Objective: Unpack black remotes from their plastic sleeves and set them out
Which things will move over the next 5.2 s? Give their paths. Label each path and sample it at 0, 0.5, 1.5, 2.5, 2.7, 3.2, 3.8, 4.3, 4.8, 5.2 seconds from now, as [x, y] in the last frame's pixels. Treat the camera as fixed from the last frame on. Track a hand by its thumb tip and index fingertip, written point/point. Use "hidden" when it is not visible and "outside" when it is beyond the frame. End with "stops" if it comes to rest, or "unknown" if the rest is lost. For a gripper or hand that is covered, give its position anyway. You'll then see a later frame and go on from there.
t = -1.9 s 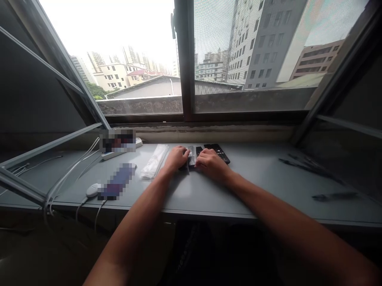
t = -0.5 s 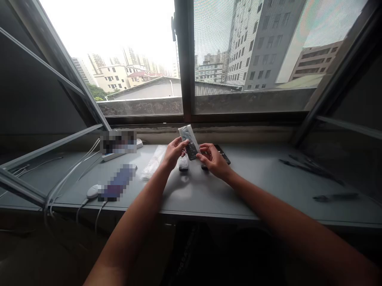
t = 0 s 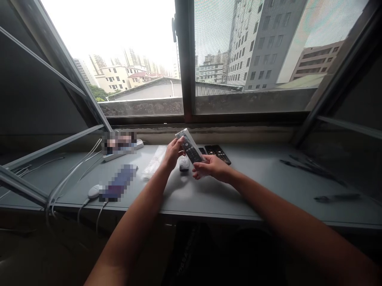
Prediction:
black remote: [193, 153] [196, 161] [199, 166] [200, 163] [201, 163] [202, 166] [203, 167] [208, 163] [210, 159] [204, 169]
clear plastic sleeve: [192, 149] [197, 160] [198, 162] [196, 154] [196, 153] [194, 151] [189, 146] [175, 139] [183, 145] [180, 145]
left hand: [185, 138]/[185, 142] [188, 140]/[189, 147] [189, 140]/[192, 149] [188, 140]/[189, 151] [192, 142]/[190, 154] [193, 143]/[189, 157] [193, 143]/[191, 154] [174, 134]/[176, 142] [181, 139]/[178, 147] [182, 140]/[185, 142]
right hand: [194, 165]/[194, 166] [192, 165]/[192, 168] [191, 164]/[194, 167] [193, 162]/[194, 164] [193, 161]/[194, 163] [192, 164]/[193, 164] [192, 164]/[194, 163] [196, 155]/[200, 161] [201, 148]/[197, 145] [191, 165]/[187, 167]

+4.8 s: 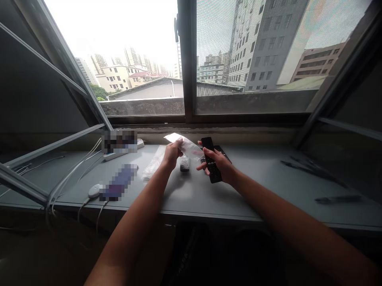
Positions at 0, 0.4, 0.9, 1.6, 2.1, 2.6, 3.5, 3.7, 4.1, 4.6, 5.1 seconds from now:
black remote: [211, 160] [205, 169] [203, 177] [202, 171] [202, 175] [202, 175] [202, 175] [202, 175] [202, 175] [204, 170] [207, 166]
clear plastic sleeve: [184, 145] [181, 145] [178, 154] [186, 148] [156, 159] [159, 158] [162, 159] [164, 160] [162, 165] [160, 166] [156, 166]
left hand: [183, 139]/[179, 147] [183, 140]/[186, 142] [173, 138]/[178, 139] [184, 143]/[183, 143] [157, 148]/[154, 142] [166, 156]/[156, 146] [174, 152]/[167, 140] [175, 152]/[171, 146] [174, 152]/[171, 148] [175, 152]/[170, 146] [167, 163]/[165, 143]
right hand: [203, 148]/[198, 145] [193, 165]/[188, 167] [191, 178]/[183, 177] [191, 171]/[184, 170] [190, 176]/[185, 176] [191, 176]/[184, 176] [191, 177]/[185, 176] [191, 176]/[184, 176] [191, 177]/[185, 176] [200, 152]/[189, 165] [204, 153]/[194, 157]

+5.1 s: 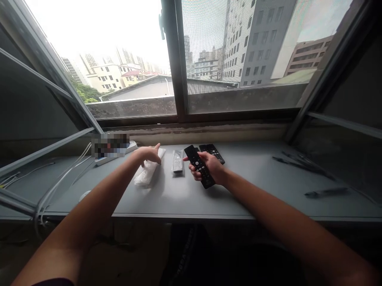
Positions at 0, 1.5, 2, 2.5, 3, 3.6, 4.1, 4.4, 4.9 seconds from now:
black remote: [199, 167] [198, 153] [198, 150] [188, 156] [189, 151] [188, 162] [186, 166] [185, 166] [184, 168]
black remote: [177, 163] [177, 163] [177, 163] [177, 163] [177, 163] [177, 163] [176, 171] [176, 172] [171, 171]
clear plastic sleeve: [177, 161] [177, 161] [177, 161] [177, 161] [177, 161] [177, 161] [176, 173] [175, 174] [171, 172]
left hand: [161, 165]/[159, 145] [185, 142]/[188, 139] [185, 143]/[188, 140] [183, 144]/[186, 143] [185, 145]/[187, 146] [183, 145]/[186, 146] [184, 152]/[185, 151] [184, 152]/[184, 151] [181, 153]/[172, 140]
right hand: [197, 154]/[186, 158] [203, 147]/[197, 149] [204, 146]/[197, 148] [192, 160]/[192, 153] [193, 156]/[190, 148] [188, 177]/[185, 154] [184, 175]/[183, 164] [189, 174]/[186, 171] [188, 166]/[187, 163]

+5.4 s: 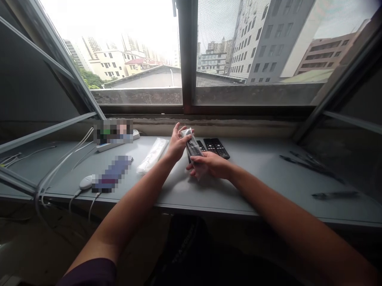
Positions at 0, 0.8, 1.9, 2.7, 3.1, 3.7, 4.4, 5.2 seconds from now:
black remote: [194, 152] [196, 154] [198, 153] [201, 155] [201, 157] [203, 160] [205, 162] [206, 162]
left hand: [192, 135]/[180, 122] [192, 134]/[188, 126] [189, 128]/[195, 134] [192, 130]/[198, 137] [194, 130]/[199, 139] [199, 135]/[198, 146] stops

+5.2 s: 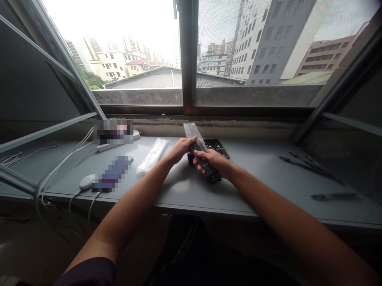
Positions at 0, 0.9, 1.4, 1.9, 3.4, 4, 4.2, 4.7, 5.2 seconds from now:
black remote: [205, 163] [202, 157] [203, 158] [203, 158] [203, 158] [204, 158] [207, 158] [212, 146] [199, 165]
clear plastic sleeve: [199, 147] [192, 139] [191, 139] [190, 139] [191, 138] [186, 134] [179, 133] [185, 139] [181, 141]
left hand: [199, 136]/[200, 146] [195, 131]/[198, 143] [196, 133]/[199, 142] [196, 133]/[199, 143] [196, 133]/[199, 143] [191, 129]/[193, 138] [179, 125]/[180, 132] [183, 130]/[183, 134] [179, 130]/[185, 133]
right hand: [194, 152]/[195, 155] [193, 152]/[196, 156] [194, 153]/[196, 157] [193, 153]/[196, 156] [193, 153]/[196, 156] [194, 151]/[196, 157] [197, 148]/[196, 154] [203, 139]/[199, 137] [189, 163]/[182, 164]

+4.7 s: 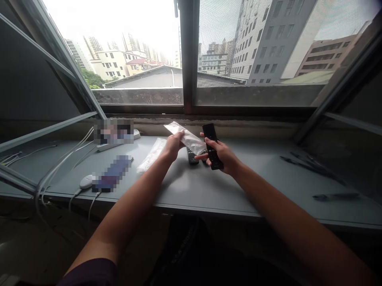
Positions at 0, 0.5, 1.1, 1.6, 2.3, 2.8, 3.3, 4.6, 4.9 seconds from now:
black remote: [213, 146] [200, 165] [198, 173] [201, 161] [201, 162] [206, 157] [215, 145] [207, 145] [203, 147]
clear plastic sleeve: [186, 139] [182, 140] [181, 148] [167, 149] [153, 154] stops
left hand: [184, 130]/[184, 134] [179, 130]/[186, 132] [175, 129]/[181, 133] [172, 138]/[169, 132] [150, 151]/[151, 146] [205, 134]/[203, 137] [188, 132]/[192, 137] [190, 137]/[193, 141] [189, 137]/[192, 143]
right hand: [204, 139]/[200, 136] [190, 163]/[183, 164] [188, 176]/[180, 178] [191, 159]/[185, 160] [191, 159]/[187, 161] [200, 144]/[194, 150] [215, 138]/[208, 139] [208, 139]/[200, 141] [208, 139]/[202, 143]

